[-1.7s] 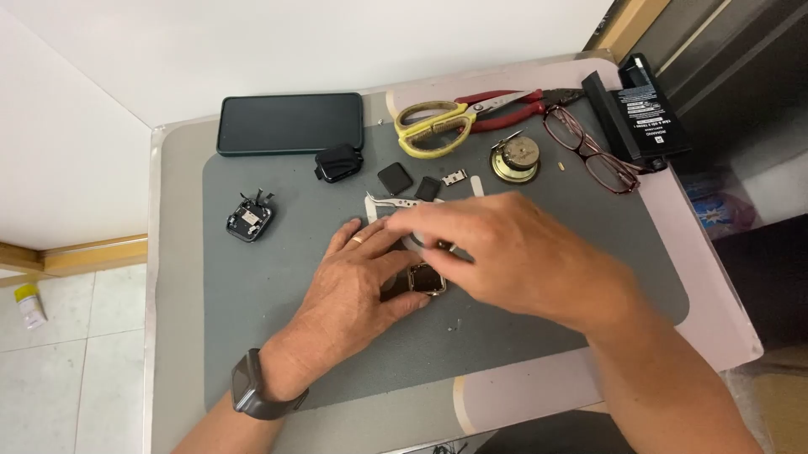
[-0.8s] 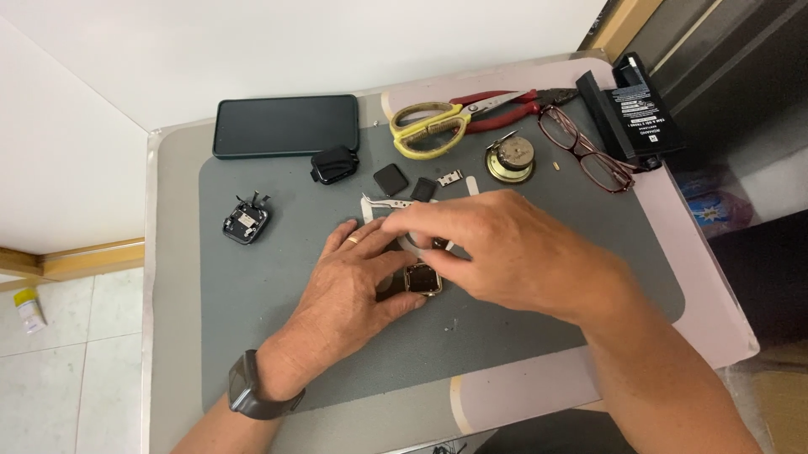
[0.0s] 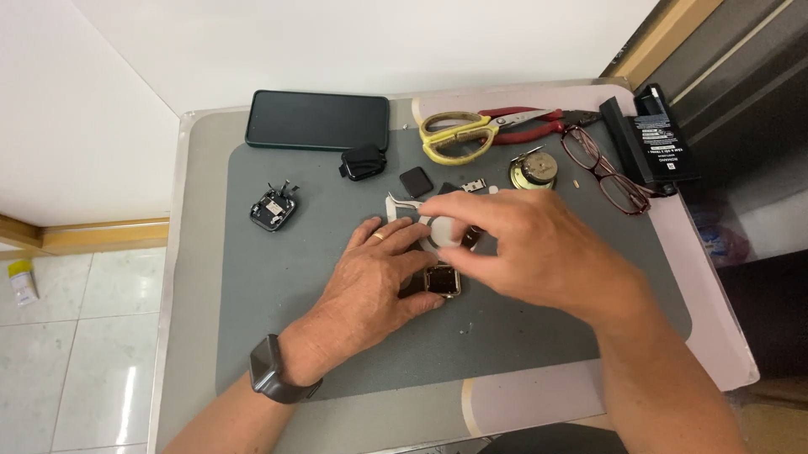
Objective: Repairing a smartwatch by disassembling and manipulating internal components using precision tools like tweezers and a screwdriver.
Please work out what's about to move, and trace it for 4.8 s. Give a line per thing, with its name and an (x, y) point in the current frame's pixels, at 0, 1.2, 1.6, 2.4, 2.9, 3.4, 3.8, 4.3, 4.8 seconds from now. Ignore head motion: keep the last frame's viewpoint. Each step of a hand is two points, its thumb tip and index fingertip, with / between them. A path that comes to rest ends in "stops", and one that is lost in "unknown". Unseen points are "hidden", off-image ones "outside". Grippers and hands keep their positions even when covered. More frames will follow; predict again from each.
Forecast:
smartwatch body with metal frame: (442, 280) (447, 277) (436, 274) (414, 269) (432, 267) (430, 265) (429, 266) (422, 263) (428, 267)
left hand: (443, 300)/(440, 268) (446, 296)/(435, 265) (429, 300)/(432, 266) (425, 281)/(424, 250) (430, 287)/(431, 256) (429, 284)/(428, 254) (430, 285)/(431, 253) (432, 281)/(430, 247) (431, 284)/(433, 257)
right hand: (450, 242)/(423, 213) (453, 243)/(436, 194) (437, 232)/(448, 245) (462, 230)/(420, 187) (447, 225)/(418, 191) (452, 218)/(425, 191) (446, 236)/(406, 199) (462, 239)/(417, 210) (458, 222)/(425, 192)

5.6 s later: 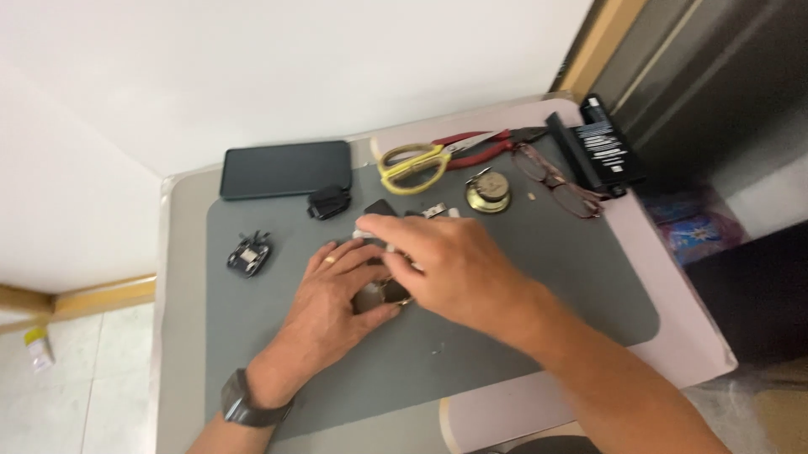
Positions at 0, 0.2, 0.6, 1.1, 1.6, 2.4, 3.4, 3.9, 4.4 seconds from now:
smartwatch body with metal frame: (396, 291) (394, 291) (394, 290) (398, 291) (405, 293) (411, 301) stops
left hand: (396, 309)/(398, 280) (396, 309)/(395, 277) (395, 310)/(391, 282) (398, 311)/(390, 277) (405, 310)/(381, 280) (413, 321)/(385, 269) (416, 317)/(403, 288) stops
right hand: (392, 247)/(361, 220) (389, 251)/(361, 228) (396, 241)/(359, 221) (400, 255)/(377, 229) (416, 268)/(373, 239) (407, 238)/(391, 211) (404, 246)/(382, 232) (405, 246)/(385, 234) (399, 252)/(386, 235)

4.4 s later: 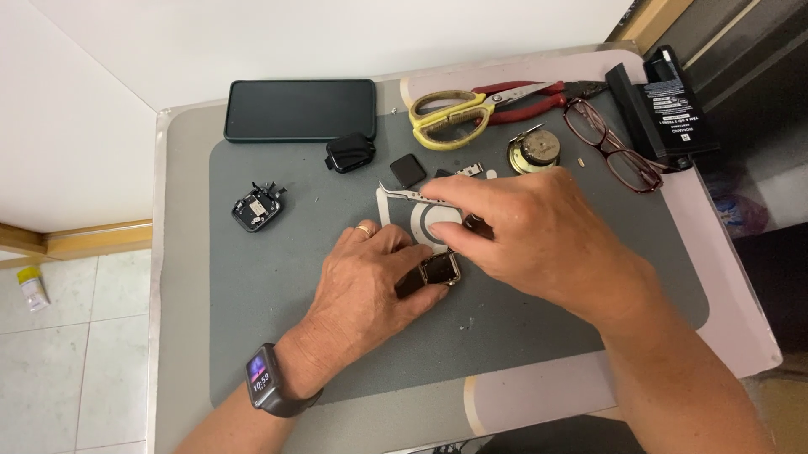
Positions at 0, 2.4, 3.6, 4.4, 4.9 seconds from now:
smartwatch body with metal frame: (441, 269) (593, 326) (433, 259) (429, 255) (426, 253)
left hand: (442, 284)/(432, 255) (524, 386)/(463, 186) (430, 278)/(425, 245) (426, 271)/(420, 246) (425, 274)/(418, 236)
right hand: (441, 217)/(428, 196) (476, 232)/(431, 201) (438, 215)/(430, 197) (444, 232)/(394, 198) (439, 225)/(393, 187)

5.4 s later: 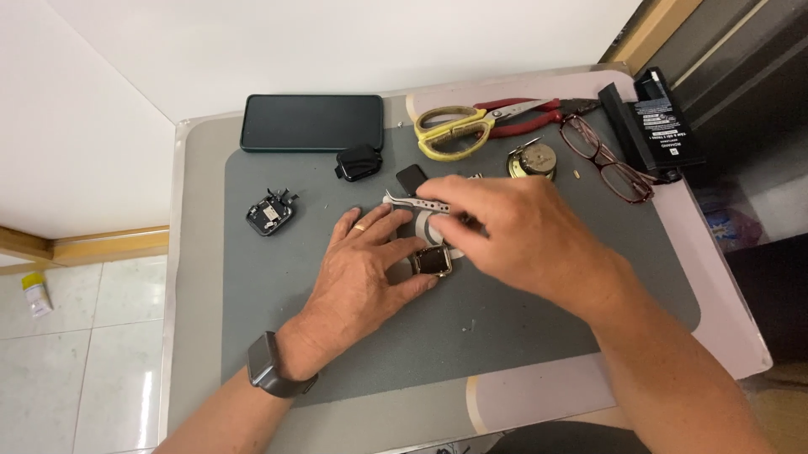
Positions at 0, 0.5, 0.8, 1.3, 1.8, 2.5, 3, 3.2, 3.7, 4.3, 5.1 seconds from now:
right hand: (440, 219)/(421, 192) (446, 229)/(404, 203) (445, 237)/(386, 204) (436, 215)/(415, 187) (432, 228)/(403, 204) (435, 221)/(409, 192) (433, 220)/(396, 209) (448, 237)/(396, 198) (435, 218)/(426, 188) (440, 228)/(408, 196) (446, 239)/(400, 208)

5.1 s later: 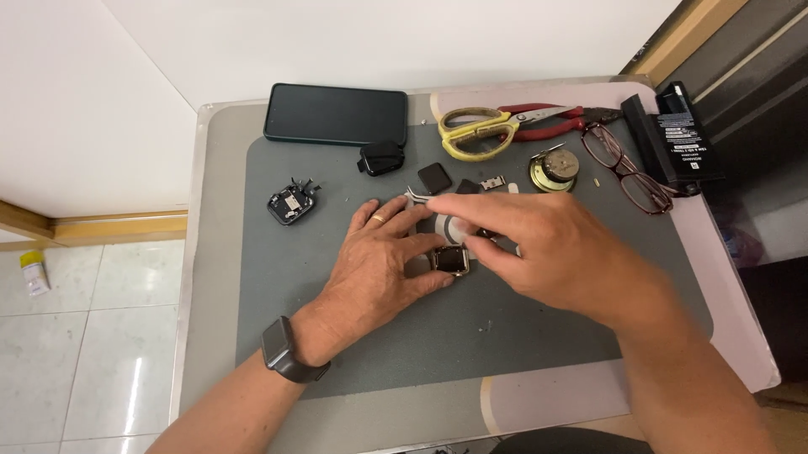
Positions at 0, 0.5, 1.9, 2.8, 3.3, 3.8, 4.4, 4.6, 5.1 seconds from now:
right hand: (474, 235)/(432, 201) (479, 233)/(433, 196) (464, 222)/(427, 198) (478, 236)/(424, 195) (458, 211)/(450, 176) (468, 231)/(423, 188) (467, 234)/(425, 190) (477, 218)/(436, 179) (466, 218)/(426, 194)

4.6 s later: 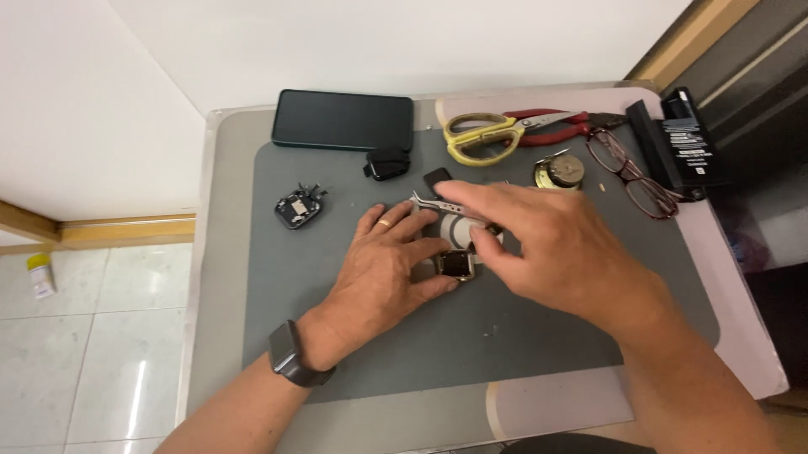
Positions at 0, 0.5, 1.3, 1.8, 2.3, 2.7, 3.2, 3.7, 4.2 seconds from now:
smartwatch body with metal frame: (456, 264) (456, 265) (457, 265) (457, 265) (456, 265) (457, 264) (455, 264) (454, 267) (438, 272)
left hand: (452, 284)/(449, 254) (454, 286)/(453, 254) (453, 284)/(449, 254) (452, 284)/(451, 256) (451, 285)/(451, 253) (454, 284)/(451, 250) (454, 285)/(450, 252) (456, 283)/(460, 251) (443, 287)/(438, 266)
right hand: (483, 223)/(442, 185) (472, 224)/(432, 199) (485, 230)/(440, 188) (466, 218)/(465, 191) (490, 228)/(443, 181) (490, 235)/(432, 198) (470, 220)/(453, 197) (486, 235)/(430, 204) (480, 219)/(455, 206)

